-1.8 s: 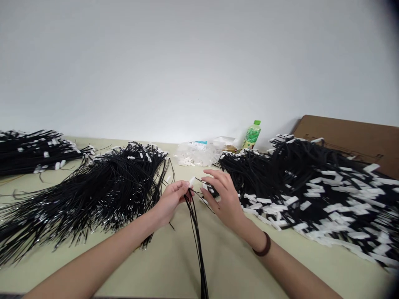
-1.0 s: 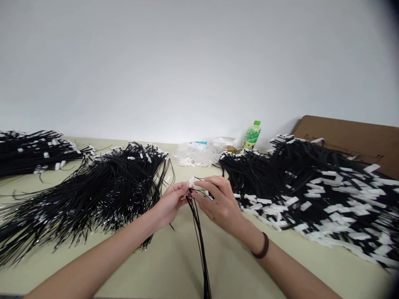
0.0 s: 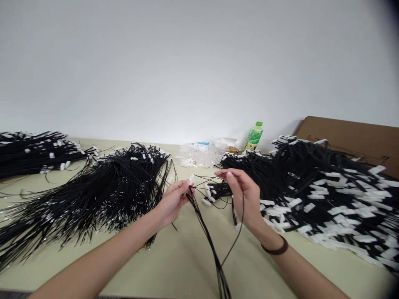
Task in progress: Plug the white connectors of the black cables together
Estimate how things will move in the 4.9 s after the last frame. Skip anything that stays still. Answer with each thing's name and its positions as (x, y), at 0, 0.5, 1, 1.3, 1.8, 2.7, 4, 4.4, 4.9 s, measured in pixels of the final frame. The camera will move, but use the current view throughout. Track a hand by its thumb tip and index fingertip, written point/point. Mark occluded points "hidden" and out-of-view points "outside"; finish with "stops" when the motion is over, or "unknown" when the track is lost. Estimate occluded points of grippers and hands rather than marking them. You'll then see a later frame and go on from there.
right hand: (228, 175)/(221, 173) (253, 161)/(248, 166) (272, 156)/(267, 152) (275, 155)/(270, 150) (239, 169)/(232, 164) (230, 175)/(223, 169) (225, 178)/(218, 173) (223, 179)/(216, 174) (221, 182)/(213, 177)

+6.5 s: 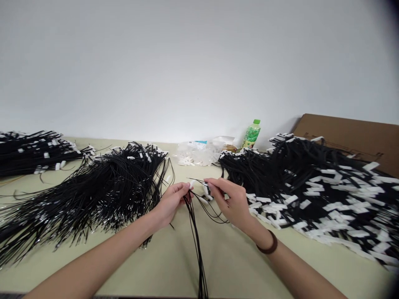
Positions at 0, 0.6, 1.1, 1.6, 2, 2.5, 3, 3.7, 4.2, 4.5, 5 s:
left hand: (192, 183)/(193, 190) (193, 184)/(193, 190) (195, 185)/(193, 190) (195, 185)/(193, 190) (193, 183)/(192, 190) (191, 182)/(191, 188) (188, 179)/(188, 185) (187, 180)/(187, 185) (188, 180)/(188, 185) stops
right hand: (212, 187)/(204, 184) (209, 190)/(201, 187) (207, 192)/(199, 189) (207, 192)/(199, 189) (214, 187)/(205, 184) (224, 177)/(217, 171) (243, 164)/(237, 158) (243, 165)/(236, 160) (236, 168)/(230, 163) (233, 169)/(227, 165) (229, 172)/(222, 167)

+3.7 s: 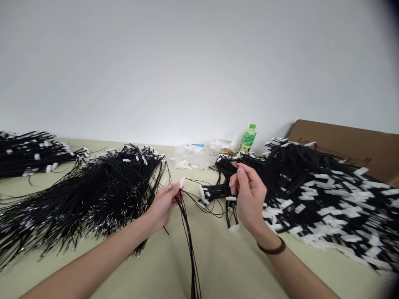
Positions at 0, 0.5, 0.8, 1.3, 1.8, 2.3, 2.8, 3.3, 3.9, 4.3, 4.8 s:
left hand: (183, 184)/(183, 189) (184, 184)/(184, 190) (186, 186)/(185, 192) (186, 185)/(186, 192) (186, 186)/(187, 192) (189, 187)/(189, 193) (190, 188)/(191, 195) (189, 188)/(191, 195) (189, 188)/(189, 195) stops
right hand: (239, 170)/(233, 165) (233, 173)/(227, 167) (230, 174)/(224, 170) (226, 176)/(219, 172) (221, 179)/(214, 176) (218, 182)/(211, 178) (214, 185)/(207, 181) (212, 187)/(205, 183) (216, 185)/(208, 180) (224, 182)/(216, 175) (225, 181)/(216, 175)

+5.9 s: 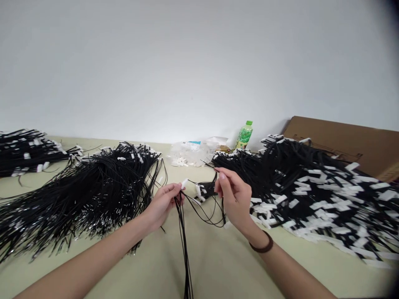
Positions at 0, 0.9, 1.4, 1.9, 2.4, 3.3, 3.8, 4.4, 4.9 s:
left hand: (184, 186)/(185, 190) (182, 183)/(183, 188) (181, 184)/(182, 188) (183, 184)/(184, 189) (174, 179)/(174, 186) (184, 185)/(185, 193) stops
right hand: (222, 177)/(214, 171) (283, 152)/(279, 153) (267, 153)/(264, 155) (222, 176)/(217, 169) (268, 156)/(267, 152) (201, 188)/(198, 190) (200, 189)/(199, 194) (199, 192)/(198, 193) (201, 189)/(200, 195)

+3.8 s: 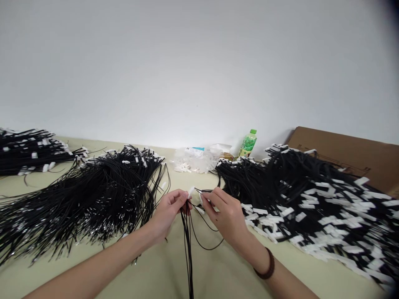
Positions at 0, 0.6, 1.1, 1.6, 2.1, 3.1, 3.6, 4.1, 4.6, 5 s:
right hand: (205, 197)/(203, 202) (204, 200)/(202, 201) (206, 197)/(204, 204) (206, 199)/(203, 203) (203, 199)/(202, 201) (204, 202)/(200, 203) (205, 202)/(203, 206) (203, 201)/(197, 196) (193, 211)/(187, 206) (193, 211)/(188, 208)

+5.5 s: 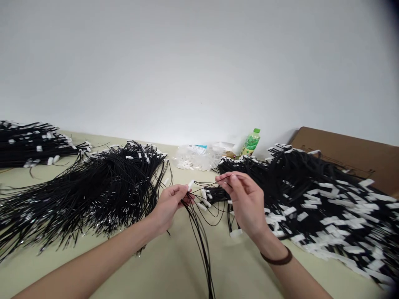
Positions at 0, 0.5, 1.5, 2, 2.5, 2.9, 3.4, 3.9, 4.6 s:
left hand: (191, 185)/(191, 194) (189, 186)/(189, 193) (194, 188)/(194, 195) (195, 189)/(194, 196) (197, 191)/(196, 200) (195, 190)/(194, 197) (192, 186)/(192, 191) stops
right hand: (233, 177)/(228, 177) (257, 169)/(255, 163) (211, 195)/(210, 200) (211, 194)/(207, 200) (206, 197)/(208, 208) (208, 195)/(204, 197) (198, 205)/(190, 204) (250, 169)/(244, 170) (207, 196)/(203, 196)

